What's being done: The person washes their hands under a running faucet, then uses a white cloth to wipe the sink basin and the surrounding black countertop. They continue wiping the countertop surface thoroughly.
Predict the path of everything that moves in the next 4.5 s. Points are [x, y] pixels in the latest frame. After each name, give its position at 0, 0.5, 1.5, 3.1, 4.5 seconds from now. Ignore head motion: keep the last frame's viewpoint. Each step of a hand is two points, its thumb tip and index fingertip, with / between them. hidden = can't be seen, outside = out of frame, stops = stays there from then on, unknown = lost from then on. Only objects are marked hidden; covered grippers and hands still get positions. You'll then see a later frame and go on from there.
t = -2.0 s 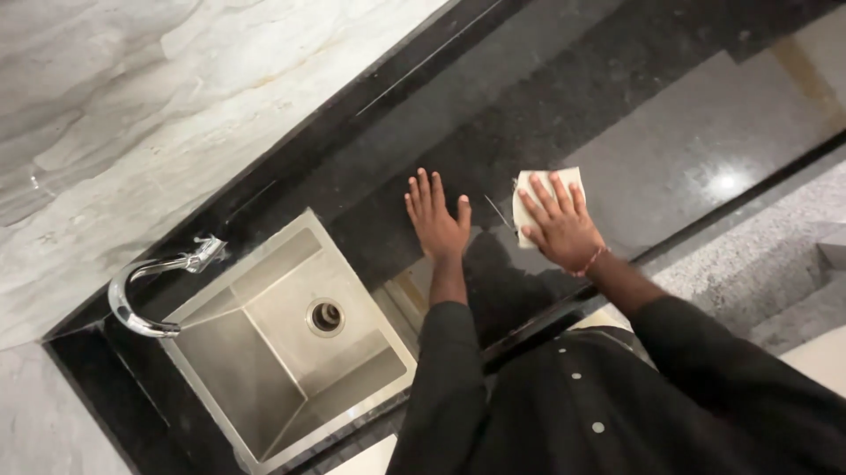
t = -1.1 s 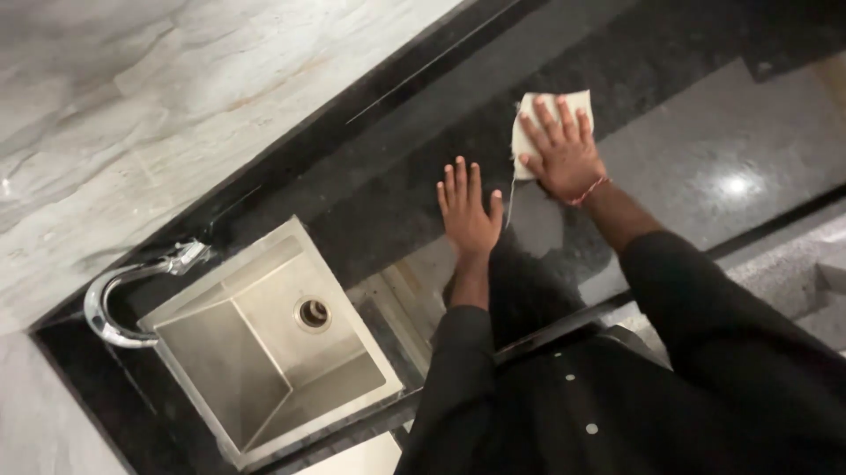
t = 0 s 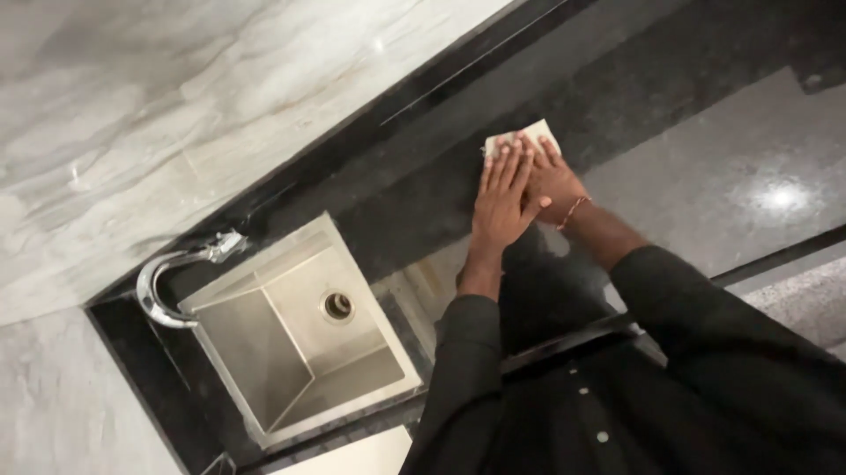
white cloth: [524, 152] [478, 146] [432, 156] [458, 198] [416, 194]
left hand: [549, 197]/[526, 148] [462, 232]/[421, 206] [453, 237]/[414, 210] unknown
right hand: [512, 193]/[494, 153] [456, 173]/[451, 131] [416, 186]/[403, 148] [453, 231]/[433, 197] [419, 229]/[392, 202]

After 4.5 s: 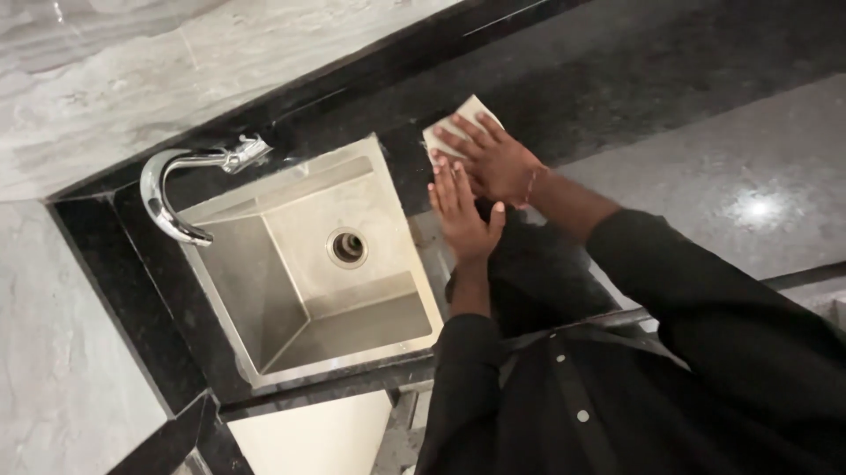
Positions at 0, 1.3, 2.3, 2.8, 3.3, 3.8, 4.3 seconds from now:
white cloth: [465, 136] [571, 193] outside [667, 179] [680, 183] [753, 19] outside
left hand: [501, 198]/[457, 164] [523, 168]/[488, 136] [600, 150]/[570, 106] [589, 156]/[560, 115] [633, 134]/[610, 94] [664, 122]/[639, 79] [665, 124]/[644, 75]
right hand: [461, 178]/[436, 142] [545, 223]/[537, 179] [670, 29]/outside [630, 204]/[638, 156] [638, 205]/[649, 159] [699, 54]/outside [719, 12]/outside

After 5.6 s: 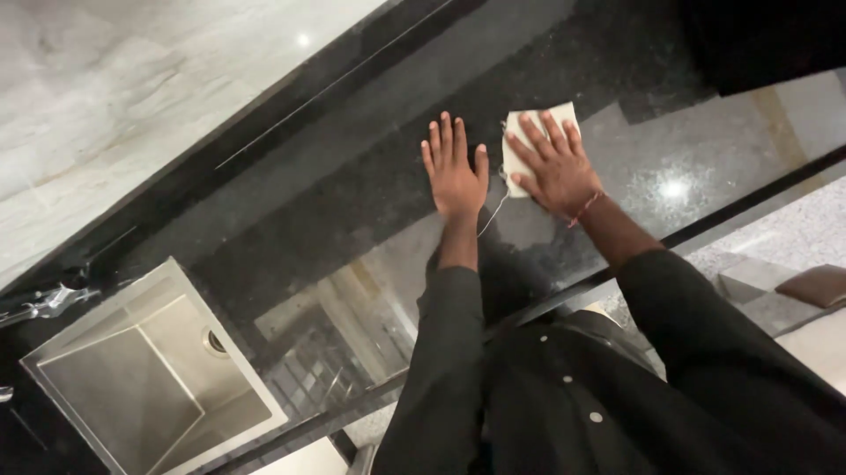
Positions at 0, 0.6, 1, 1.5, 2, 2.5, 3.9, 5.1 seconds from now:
white cloth: [542, 148] [532, 69] [519, 46] [570, 154] [582, 208] [562, 88] [605, 193] [607, 51]
left hand: [484, 148]/[460, 120] [484, 142]/[462, 113] [483, 141]/[462, 112] [480, 148]/[460, 118] [504, 144]/[479, 115] [509, 140]/[482, 114] [519, 141]/[496, 109] [538, 145]/[515, 111]
right hand: [515, 177]/[510, 134] [506, 105]/[509, 57] [487, 94]/[489, 45] [540, 190]/[538, 148] [551, 235]/[553, 196] [532, 129]/[530, 85] [572, 223]/[573, 182] [570, 93]/[573, 45]

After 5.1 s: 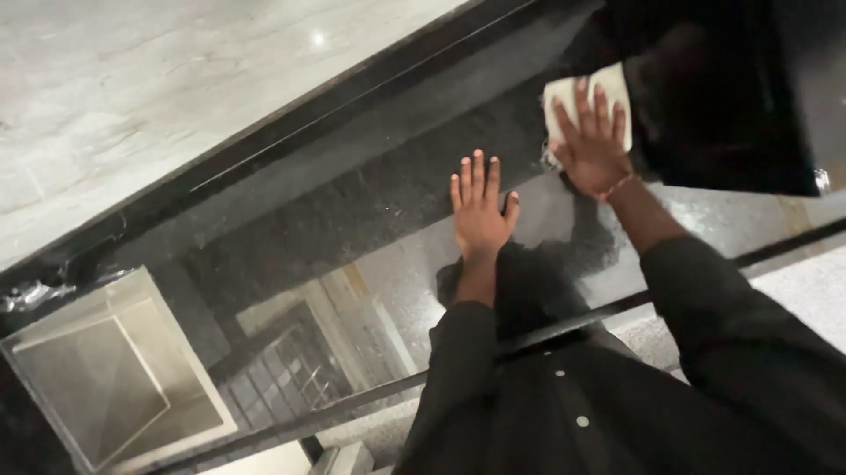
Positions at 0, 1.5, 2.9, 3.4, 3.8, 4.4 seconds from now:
white cloth: [587, 113] [521, 87] [464, 127] [477, 166] [514, 245] [478, 179]
left hand: [514, 195]/[494, 161] [496, 176]/[459, 149] [445, 199]/[417, 176] [442, 204]/[414, 175] [395, 226]/[360, 208] [391, 231]/[353, 211]
right hand: [550, 148]/[556, 103] [495, 132]/[491, 89] [446, 168]/[436, 128] [460, 206]/[449, 166] [491, 275]/[483, 239] [458, 214]/[449, 177]

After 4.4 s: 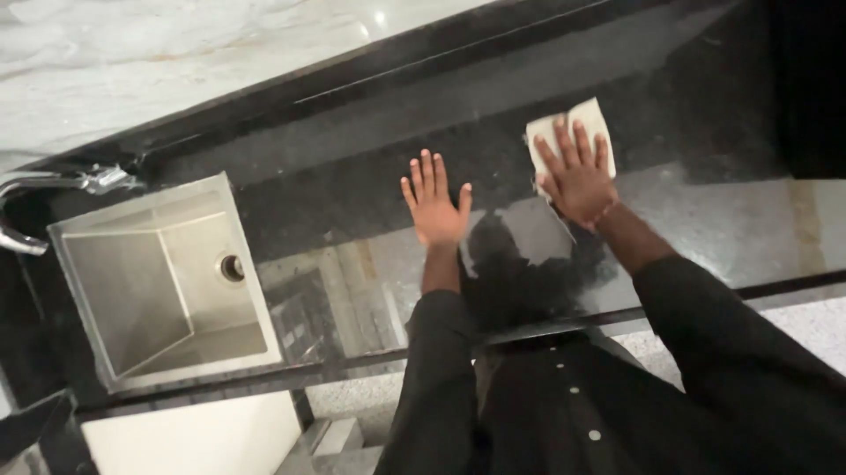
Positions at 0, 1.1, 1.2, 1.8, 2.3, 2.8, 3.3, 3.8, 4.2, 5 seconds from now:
white cloth: [570, 145] [517, 233] [528, 246] [519, 176] [478, 118] [485, 223] [498, 257] [463, 179] [444, 150] [435, 163]
left hand: [465, 182]/[433, 153] [438, 192]/[408, 163] [431, 192]/[401, 164] [430, 199]/[401, 170] [428, 200]/[401, 170] [430, 203]/[403, 171] [411, 209]/[381, 181] [410, 209]/[379, 181] [410, 212]/[376, 186] [418, 182]/[407, 163]
right hand: [539, 178]/[539, 138] [490, 261]/[489, 224] [498, 271]/[498, 234] [489, 204]/[493, 166] [449, 153]/[451, 112] [458, 251]/[456, 212] [469, 285]/[469, 249] [439, 210]/[437, 173] [419, 182]/[419, 144] [412, 194]/[411, 158]

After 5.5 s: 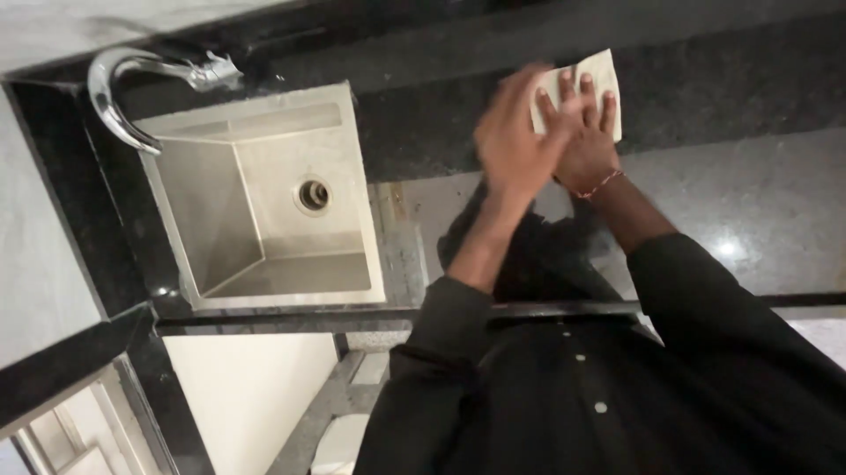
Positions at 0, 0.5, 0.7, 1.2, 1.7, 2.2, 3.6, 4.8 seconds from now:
white cloth: [576, 100] [563, 151] [564, 210] [575, 187] [522, 81] [528, 174] [455, 89] [403, 187]
left hand: [580, 106]/[553, 69] [497, 177]/[463, 139] [498, 179]/[463, 140] [495, 182]/[464, 143] [491, 179]/[464, 142] [480, 192]/[459, 150] [444, 213]/[424, 172] [469, 167]/[444, 120]
right hand: [542, 137]/[546, 93] [530, 182]/[533, 138] [531, 237]/[535, 196] [539, 219]/[543, 177] [488, 122]/[490, 77] [493, 203]/[497, 161] [425, 122]/[426, 76] [400, 215]/[389, 183]

